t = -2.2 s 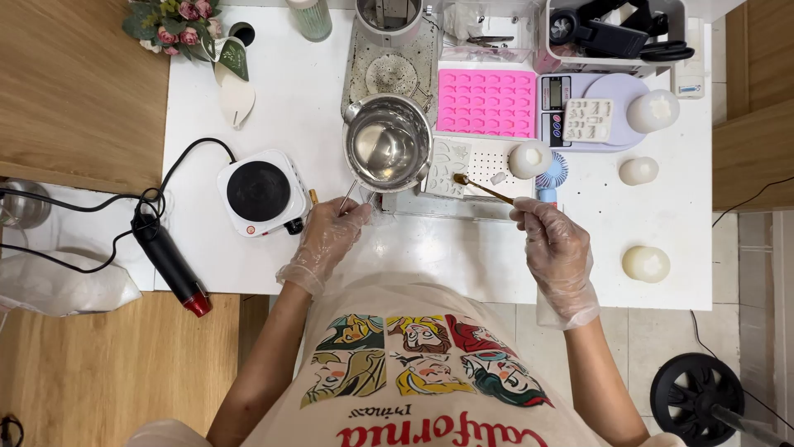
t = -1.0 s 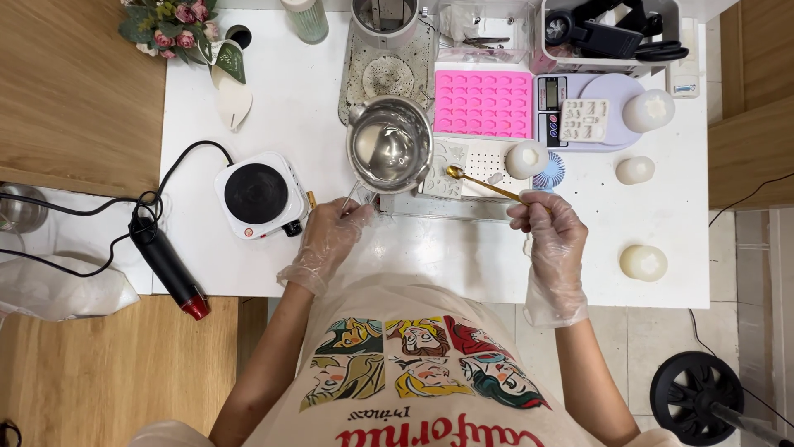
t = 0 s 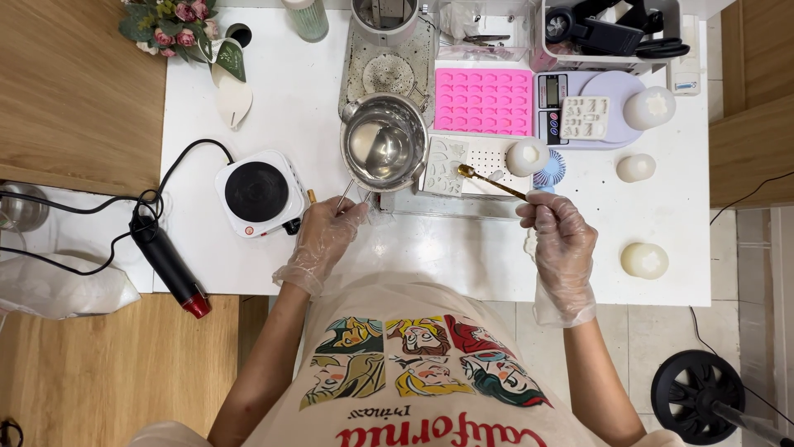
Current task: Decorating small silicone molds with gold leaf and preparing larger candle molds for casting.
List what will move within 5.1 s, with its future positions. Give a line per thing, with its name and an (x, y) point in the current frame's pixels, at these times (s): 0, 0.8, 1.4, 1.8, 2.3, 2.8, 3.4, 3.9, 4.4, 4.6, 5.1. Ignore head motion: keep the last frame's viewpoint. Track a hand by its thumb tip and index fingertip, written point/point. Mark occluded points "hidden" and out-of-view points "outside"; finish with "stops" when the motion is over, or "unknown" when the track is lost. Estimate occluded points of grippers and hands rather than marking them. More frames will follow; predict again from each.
long gold spoon: (496, 184) (441, 169) (468, 173) (482, 164) (474, 162) (470, 162) (472, 162) (475, 159) (474, 159) (472, 160) (477, 166)
right hand: (539, 207)/(530, 198) (475, 187)/(466, 178) (514, 194)/(504, 185) (522, 185)/(514, 177) (502, 183)/(498, 173) (497, 183)/(492, 172) (506, 182)/(498, 173) (508, 169)/(499, 165) (510, 169)/(500, 166) (500, 170)/(492, 167) (523, 175)/(513, 171)

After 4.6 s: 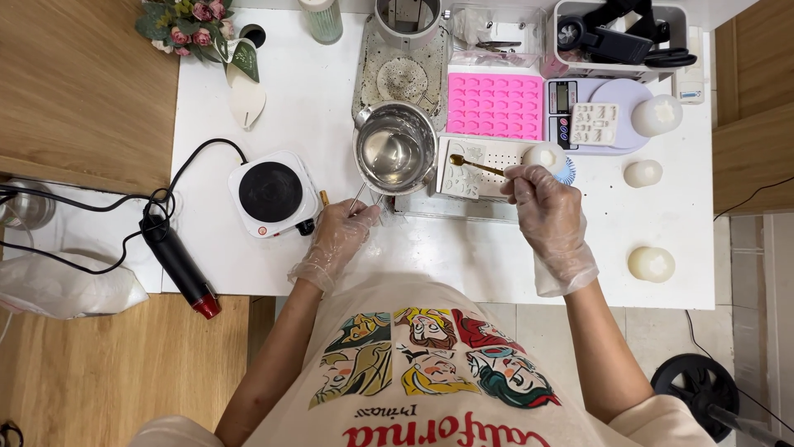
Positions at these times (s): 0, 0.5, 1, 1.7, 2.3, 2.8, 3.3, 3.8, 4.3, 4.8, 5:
long gold spoon: (488, 169) (491, 174) (445, 175) (451, 172) (492, 173) (490, 173) (485, 175) (486, 173) (493, 176) (495, 176) (498, 166)
right hand: (516, 179)/(508, 176) (537, 184)/(526, 180) (480, 205)/(471, 186) (493, 186)/(482, 178) (533, 191)/(523, 184) (521, 192)/(515, 183) (510, 193)/(506, 183) (513, 193)/(507, 183) (520, 196)/(516, 185) (521, 197)/(517, 188) (530, 193)/(525, 181)

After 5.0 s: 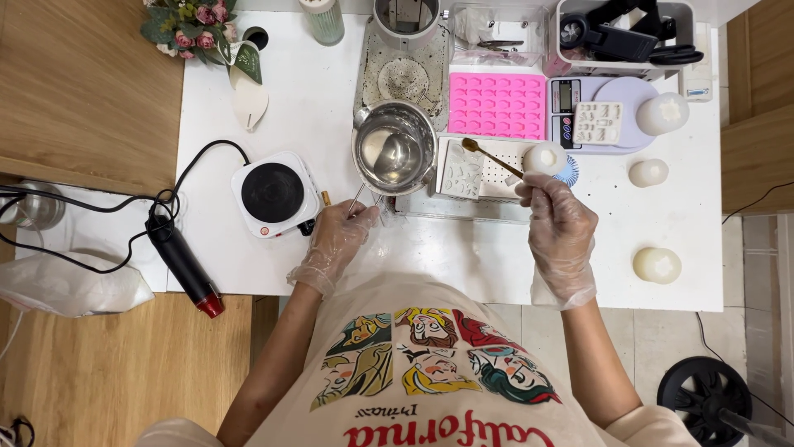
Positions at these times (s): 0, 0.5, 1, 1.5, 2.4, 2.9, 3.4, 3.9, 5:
stainless steel melting pot: (395, 148) (403, 153) (410, 153) (403, 157) (393, 153) (393, 151) (409, 154) (397, 156) (395, 154)
long gold spoon: (500, 163) (433, 185) (432, 189) (464, 190) (487, 186) (497, 176) (440, 184) (492, 185) (486, 185)
right hand: (532, 190)/(528, 178) (464, 206)/(458, 192) (472, 204)/(462, 196) (509, 213)/(500, 204) (515, 209)/(511, 197) (539, 202)/(530, 191) (468, 204)/(463, 192) (522, 208)/(517, 197) (512, 211)/(509, 200)

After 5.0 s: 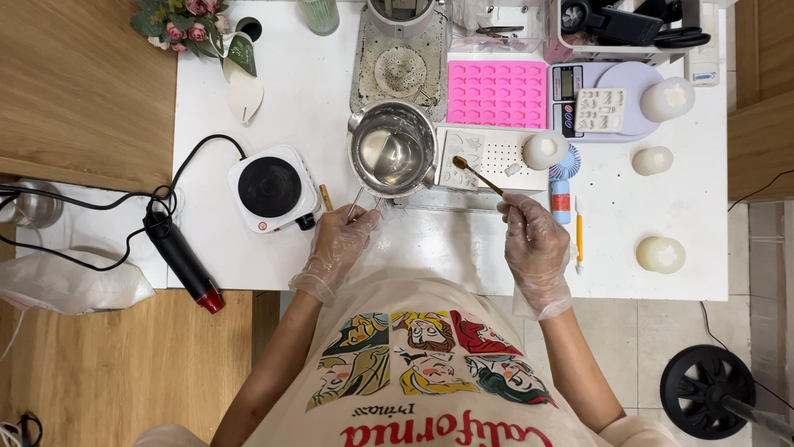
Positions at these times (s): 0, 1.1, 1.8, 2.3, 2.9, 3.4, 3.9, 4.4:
long gold spoon: (485, 180) (497, 173) (491, 175) (490, 178) (492, 176) (496, 177) (513, 176) (462, 195)
right hand: (512, 206)/(508, 195) (524, 198)/(521, 187) (518, 201)/(514, 190) (515, 201)/(512, 193) (514, 203)/(512, 193) (519, 206)/(520, 196) (551, 203)/(545, 192) (496, 224)/(493, 210)

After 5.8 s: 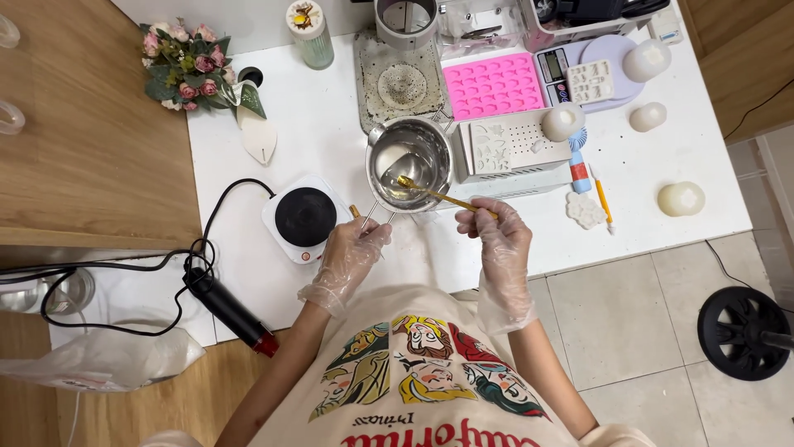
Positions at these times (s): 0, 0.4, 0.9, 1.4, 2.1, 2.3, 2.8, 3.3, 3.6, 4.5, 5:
stainless steel melting pot: (411, 164) (420, 162) (427, 156) (405, 163) (400, 163) (399, 163) (401, 163) (401, 163) (402, 162) (409, 161) (423, 163)
long gold spoon: (442, 197) (446, 199) (499, 181) (530, 180) (538, 175) (548, 178) (542, 181) (539, 178) (536, 179) (488, 175) (469, 186)
left hand: (389, 229)/(384, 237) (396, 225)/(388, 232) (408, 216)/(403, 232) (389, 221)/(385, 236) (385, 222)/(382, 237) (384, 222)/(382, 235) (385, 222)/(382, 236) (385, 222)/(383, 235) (386, 223)/(384, 235) (392, 223)/(388, 235) (402, 225)/(398, 238)
right hand: (480, 211)/(473, 201) (475, 212)/(470, 201) (541, 200)/(536, 191) (564, 198)/(559, 189) (576, 194)/(572, 187) (586, 197)/(581, 191) (576, 200)/(570, 191) (565, 197)/(563, 188) (563, 197)/(561, 187) (522, 193)/(518, 182) (503, 199)/(498, 188)

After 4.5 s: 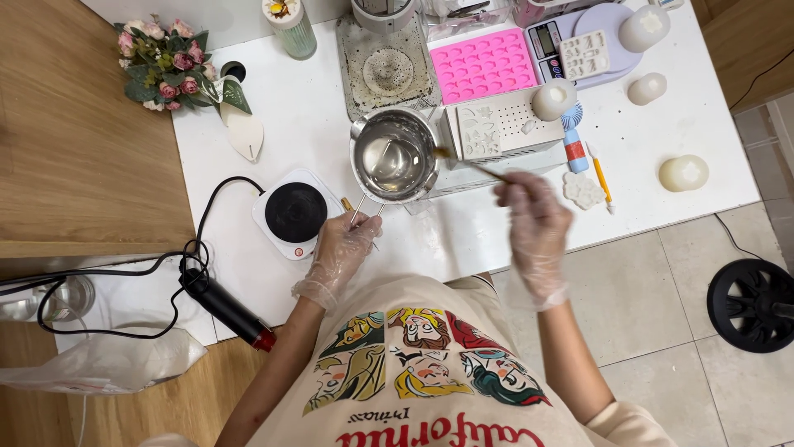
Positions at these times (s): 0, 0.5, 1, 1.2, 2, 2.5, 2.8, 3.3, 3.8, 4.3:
stainless steel melting pot: (395, 155) (409, 158) (415, 157) (410, 157) (405, 157) stops
long gold spoon: (475, 168) (457, 179) (522, 165) (538, 167) stops
left hand: (380, 220)/(377, 233) (390, 223)/(387, 236) (397, 220)/(395, 236) (394, 219)/(390, 236) stops
right hand: (511, 186)/(506, 175) (492, 192)/(487, 181) (561, 183)/(556, 175) (575, 185)/(568, 176) stops

